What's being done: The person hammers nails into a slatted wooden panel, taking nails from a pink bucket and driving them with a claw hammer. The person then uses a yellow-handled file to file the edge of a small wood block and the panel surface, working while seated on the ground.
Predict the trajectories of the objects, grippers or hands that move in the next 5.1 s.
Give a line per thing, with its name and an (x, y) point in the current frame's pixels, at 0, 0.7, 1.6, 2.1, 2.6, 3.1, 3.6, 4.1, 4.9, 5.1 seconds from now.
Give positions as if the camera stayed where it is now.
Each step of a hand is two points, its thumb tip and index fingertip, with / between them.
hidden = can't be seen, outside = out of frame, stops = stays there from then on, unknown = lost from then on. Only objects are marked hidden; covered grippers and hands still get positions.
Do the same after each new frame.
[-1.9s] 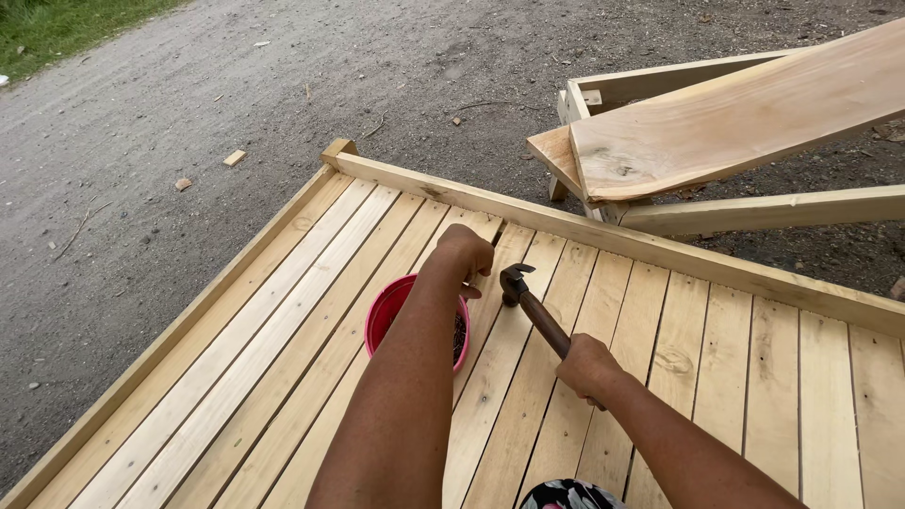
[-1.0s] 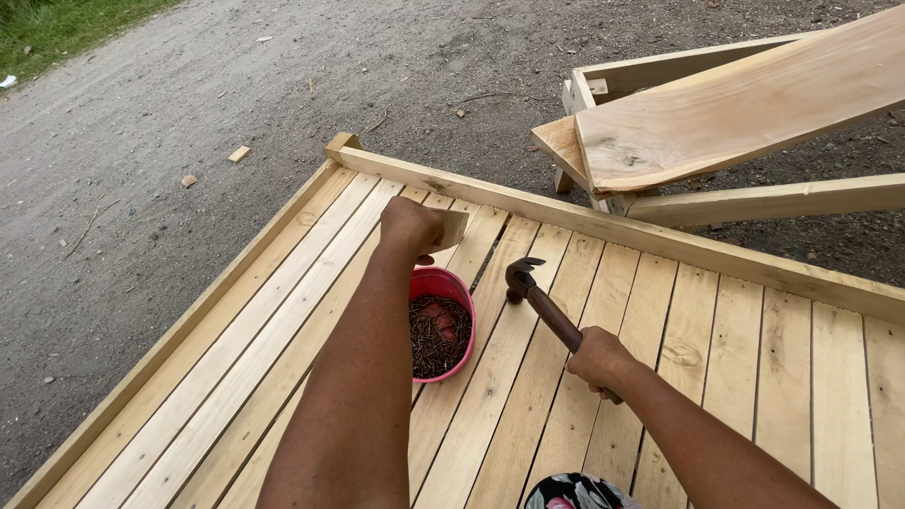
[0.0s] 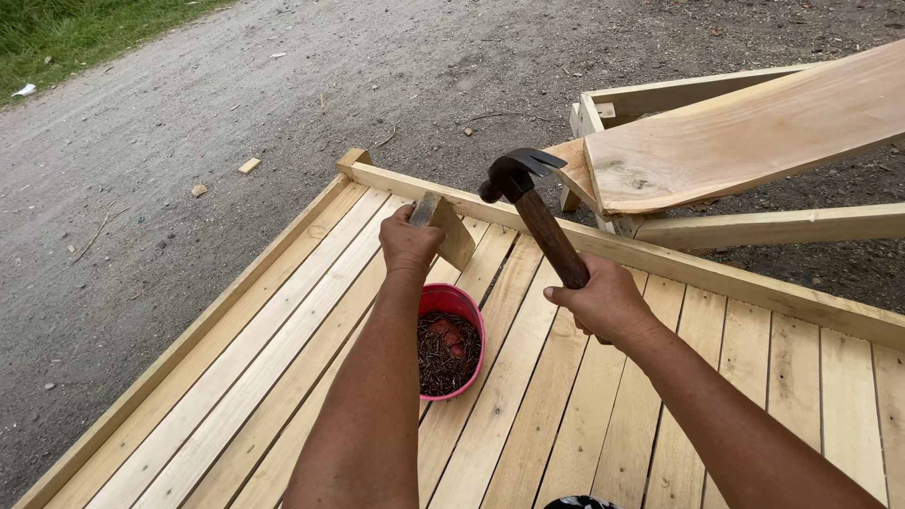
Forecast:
claw hammer with wooden handle: (544, 230) (499, 217) (549, 242) (523, 246) (525, 221) (538, 186) (538, 201) (554, 274) (629, 359) (630, 363)
small wedge-shaped wood block: (448, 230) (455, 230) (466, 219) (464, 209) (459, 212) (459, 213) (462, 210) (465, 216) (447, 256) (466, 208)
left hand: (438, 229)/(421, 208) (452, 224)/(442, 210) (471, 236)/(459, 204) (469, 222)/(461, 200) (462, 221)/(454, 201) (461, 220)/(452, 199) (466, 217)/(456, 196) (469, 225)/(460, 203) (448, 256)/(435, 243) (463, 194)/(447, 186)
right hand: (549, 295)/(563, 284) (522, 283)/(532, 264) (551, 292)/(565, 285) (525, 276)/(538, 268) (518, 257)/(530, 244) (522, 235)/(534, 224) (534, 249)/(548, 246) (571, 319)/(571, 314) (641, 417)/(642, 412) (638, 418)/(643, 418)

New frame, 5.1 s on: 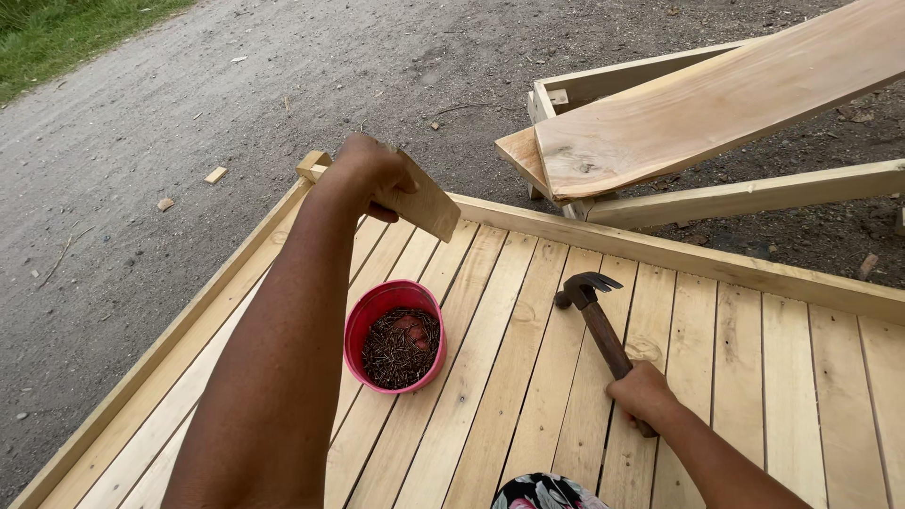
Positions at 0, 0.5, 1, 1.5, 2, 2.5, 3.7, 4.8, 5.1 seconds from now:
claw hammer with wooden handle: (602, 336) (607, 339) (604, 340) (609, 347) (608, 271) (592, 231) (596, 187) (579, 219) (598, 222)
small wedge-shaped wood block: (420, 199) (506, 248) (506, 240) (521, 222) (509, 232) (515, 225) (513, 225) (519, 224) (517, 231)
left hand: (414, 186)/(399, 179) (496, 246)/(479, 233) (499, 231)/(479, 207) (525, 237)/(512, 238) (513, 240)/(495, 235) (519, 242)/(503, 240) (521, 240)/(505, 235) (534, 247)/(518, 244) (537, 179)/(522, 183)
right hand: (613, 390)/(618, 389) (613, 394)/(619, 391) (609, 394)/(616, 387) (611, 404)/(620, 394) (588, 332)/(606, 325) (591, 300)/(610, 290) (591, 270)/(607, 256) (563, 285)/(582, 278) (584, 288)/(603, 286)

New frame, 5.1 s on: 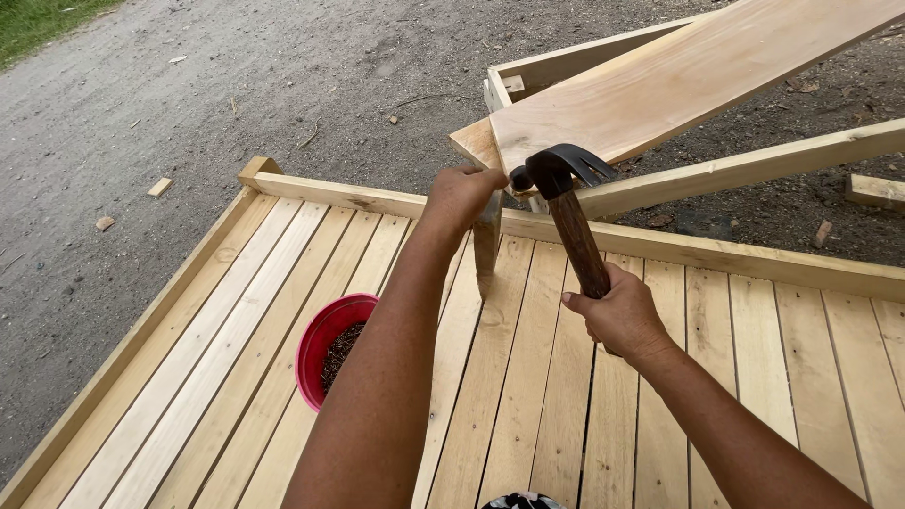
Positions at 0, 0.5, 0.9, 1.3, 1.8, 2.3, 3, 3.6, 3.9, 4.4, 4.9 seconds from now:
claw hammer with wooden handle: (574, 233) (536, 229) (530, 233) (548, 272) (595, 318) (619, 352) (577, 363) (583, 388) stops
small wedge-shaped wood block: (486, 240) (487, 262) (486, 261) (469, 260) (479, 279) (518, 284) (522, 320) stops
pink bucket of nails: (344, 353) (344, 353) (344, 353) (344, 353) (344, 353) (344, 353) (344, 353) (395, 336) (399, 337) stops
left hand: (504, 183)/(488, 186) (500, 171)/(489, 211) (497, 176)/(485, 217) (470, 237)/(444, 236) (499, 268)/(501, 254) (485, 265)/(486, 264) (451, 321)/(439, 305) (454, 364)/(447, 360) (431, 380)/(438, 356) (333, 448)/(344, 410) outside/(288, 458)
right hand: (563, 297)/(582, 294) (536, 279)/(551, 274) (542, 281)/(544, 257) (577, 319)/(572, 309) (613, 372)/(610, 358) (641, 412)/(640, 400) (604, 422)/(624, 407) (533, 400)/(539, 383) (453, 467)/(457, 459) outside outside

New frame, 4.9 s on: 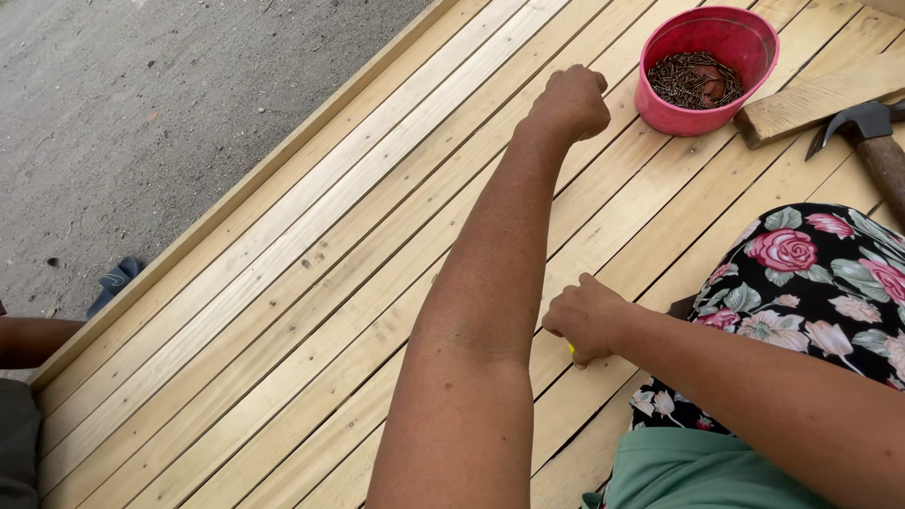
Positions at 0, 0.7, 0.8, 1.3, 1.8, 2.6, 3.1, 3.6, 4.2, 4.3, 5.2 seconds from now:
yellow-handled file: (601, 336) (591, 220) (636, 202) outside outside outside outside outside outside outside outside
left hand: (580, 115)/(602, 87) (635, 76)/(652, 34) (669, 61)/(686, 19) outside outside outside outside outside outside stops
right hand: (586, 368)/(573, 341) (562, 217)/(563, 186) (600, 182)/(612, 150) outside outside outside outside outside outside outside outside

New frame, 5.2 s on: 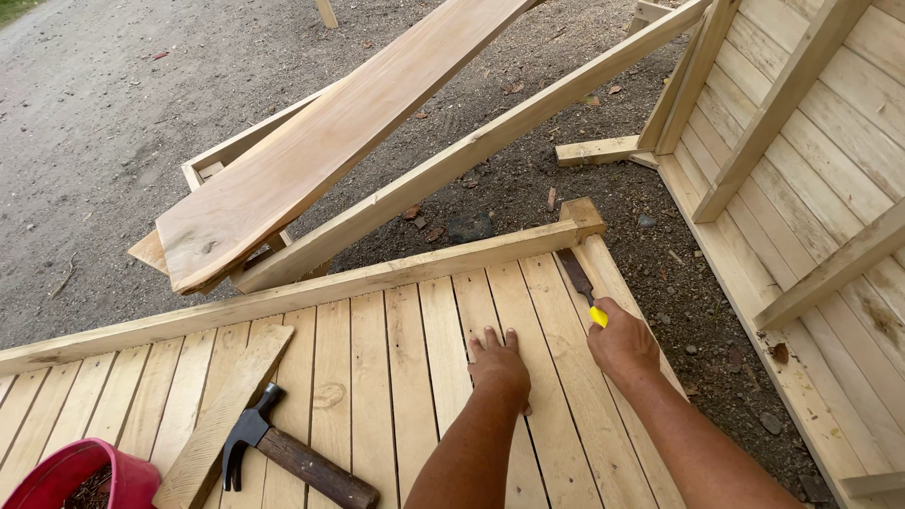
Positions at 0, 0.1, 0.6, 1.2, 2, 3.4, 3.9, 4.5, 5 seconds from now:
yellow-handled file: (591, 304) (592, 304) (604, 302) (600, 306) (611, 300) (600, 306) (576, 306) (585, 311) (584, 316)
left hand: (527, 419)/(509, 330) (527, 418)/(507, 329) (527, 416)/(508, 328) (526, 415)/(509, 327) (526, 417)/(508, 327) (608, 305)/(578, 290) (583, 307)/(568, 285) (590, 312)/(572, 290) (588, 317)/(566, 296)
right hand: (592, 329)/(597, 307) (594, 322)/(600, 304) (605, 322)/(610, 299) (603, 333)/(608, 307) (613, 326)/(617, 301) (606, 321)/(606, 298) (580, 324)/(584, 299) (593, 331)/(591, 305) (593, 340)/(589, 309)

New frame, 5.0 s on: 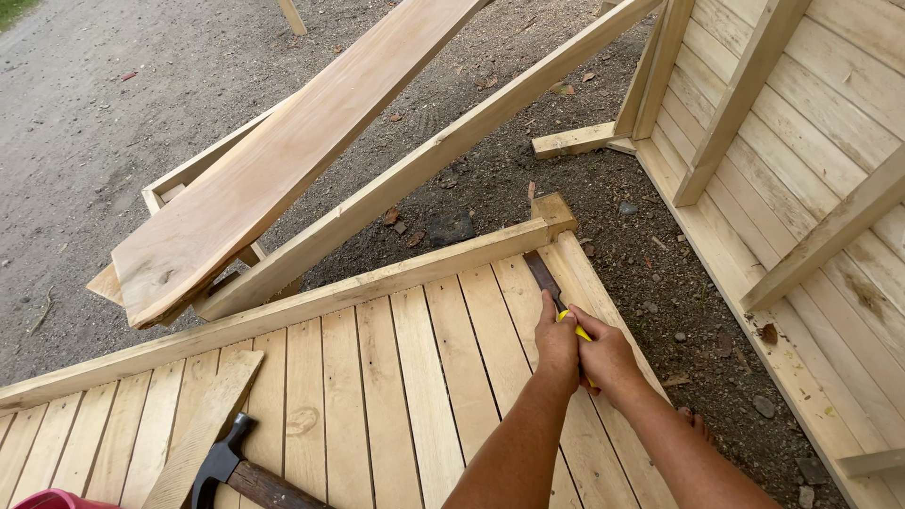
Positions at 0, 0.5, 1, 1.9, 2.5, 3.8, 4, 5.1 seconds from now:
yellow-handled file: (564, 314) (568, 307) (569, 308) (571, 309) (577, 308) (557, 300) (555, 298) (541, 319)
left hand: (568, 315)/(545, 294) (575, 309)/(552, 286) (575, 313)/(553, 288) (577, 312)/(555, 288) (520, 336)/(503, 317) (517, 375)/(497, 308) (518, 375)/(498, 309) (509, 388)/(497, 310)
right hand: (573, 338)/(569, 306) (578, 327)/(573, 300) (585, 328)/(576, 304) (583, 334)/(574, 304) (579, 327)/(587, 304) (545, 330)/(565, 292) (544, 329)/(565, 290) (542, 343)/(554, 317)

